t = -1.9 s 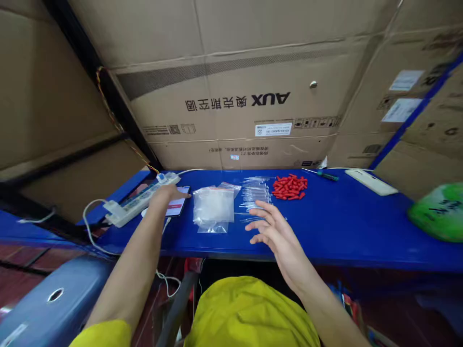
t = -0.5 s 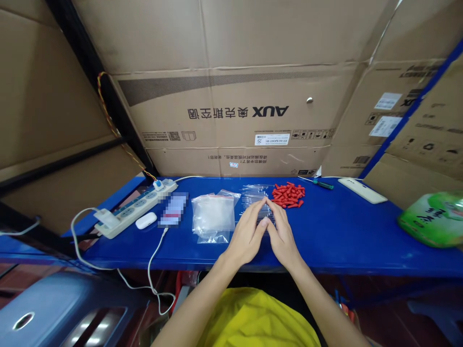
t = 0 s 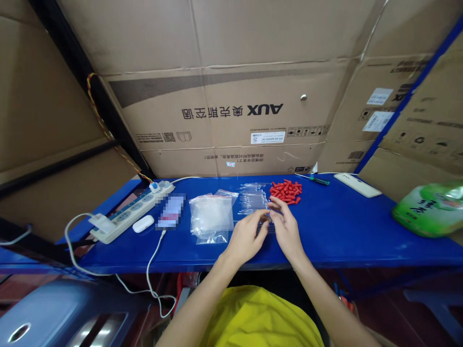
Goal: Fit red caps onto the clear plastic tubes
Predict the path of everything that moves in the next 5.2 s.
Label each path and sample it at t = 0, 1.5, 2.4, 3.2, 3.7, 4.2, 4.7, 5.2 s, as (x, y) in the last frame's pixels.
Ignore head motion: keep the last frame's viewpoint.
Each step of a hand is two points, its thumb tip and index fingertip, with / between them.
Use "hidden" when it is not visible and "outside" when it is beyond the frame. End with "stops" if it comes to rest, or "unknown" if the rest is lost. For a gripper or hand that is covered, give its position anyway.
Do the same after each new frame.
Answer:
red cap: hidden hidden hidden (292, 199) (297, 201) (266, 209) stops
left hand: (268, 224)/(273, 214) (262, 225)/(262, 211) (256, 216)/(259, 214) (258, 215)/(261, 216) (259, 214)/(262, 216) (257, 212)/(260, 217) (260, 213)/(261, 220) (261, 216)/(261, 223)
right hand: (273, 211)/(270, 199) (286, 207)/(287, 208) (288, 206)/(289, 195) (293, 206)/(289, 195) (291, 200)/(291, 202) (268, 211)/(267, 210) (266, 212)/(264, 210) (266, 215)/(265, 212)

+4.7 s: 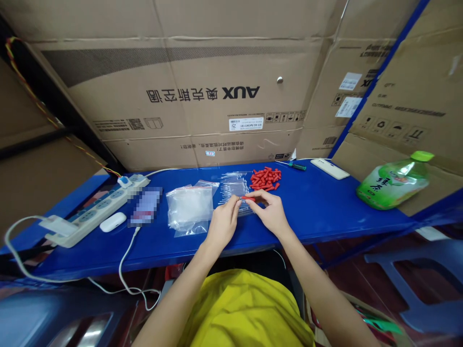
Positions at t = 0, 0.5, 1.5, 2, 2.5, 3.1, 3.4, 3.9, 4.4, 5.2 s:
right hand: (246, 201)/(245, 199) (245, 203)/(245, 200) (245, 205)/(245, 201) (252, 200)/(251, 198) (250, 203)/(250, 202) (251, 199)/(250, 195) (254, 198)/(253, 198) (252, 200)/(252, 200) (253, 199)/(251, 193) (255, 199)/(254, 199)

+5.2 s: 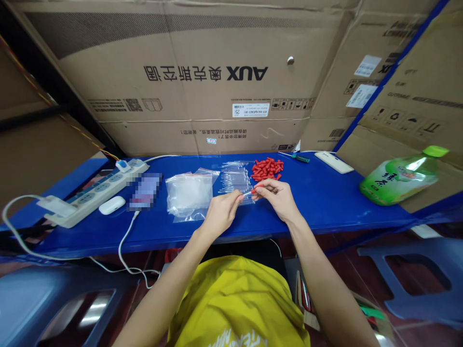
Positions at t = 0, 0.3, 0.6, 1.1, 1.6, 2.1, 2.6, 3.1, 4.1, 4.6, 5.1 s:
red cap: (255, 191) (254, 191) (255, 191) (258, 188) (258, 193) (256, 193) (255, 190) (254, 191) (259, 196) (252, 208) (255, 204)
clear plastic tube: (245, 195) (244, 195) (245, 195) (247, 192) (248, 196) (247, 196) (245, 194) (245, 195) (248, 199) (242, 210) (244, 204)
right hand: (255, 188)/(255, 189) (255, 190)/(254, 189) (255, 191)/(254, 190) (260, 187)/(258, 184) (258, 190)/(260, 191) (256, 189)/(258, 191) (256, 191)/(256, 187) (255, 190)/(255, 190) (257, 199)/(256, 196) (251, 210)/(250, 210) (253, 205)/(255, 205)

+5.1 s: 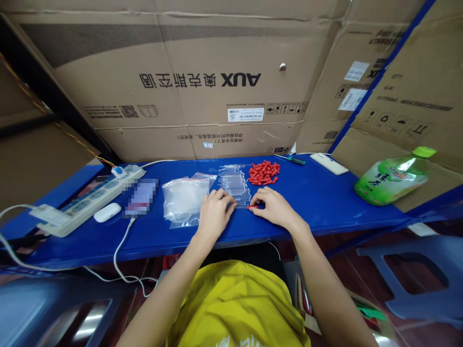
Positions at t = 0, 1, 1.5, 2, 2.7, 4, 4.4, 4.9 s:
left hand: (235, 203)/(235, 204) (241, 211)/(241, 210) (237, 203)/(237, 207) (237, 203)/(238, 206) (240, 203)/(241, 193) (238, 200)/(242, 198) stops
right hand: (250, 209)/(252, 209) (248, 203)/(249, 205) (247, 205)/(249, 204) (245, 199)/(244, 197) (248, 201)/(246, 201) (271, 190)/(270, 182) (274, 188)/(273, 188) (274, 184)/(274, 185)

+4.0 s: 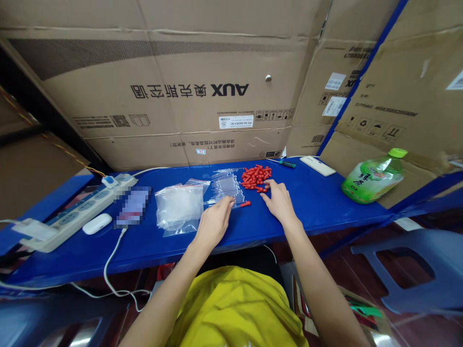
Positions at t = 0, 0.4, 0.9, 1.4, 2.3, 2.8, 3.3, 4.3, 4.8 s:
red cap: (263, 190) (267, 189) (271, 186) (239, 201) (237, 197) (239, 198) (241, 198) (246, 198) (246, 201)
clear plastic tube: hidden hidden hidden (229, 197) (228, 198) (230, 200) (232, 200) (236, 202) (237, 203)
right hand: (264, 194)/(263, 185) (267, 192)/(266, 192) (266, 188)/(266, 189) (240, 206)/(241, 202) (236, 200)/(235, 198) (236, 202)/(237, 199) (236, 203)/(236, 198) (243, 204)/(242, 197) (245, 204)/(242, 199)

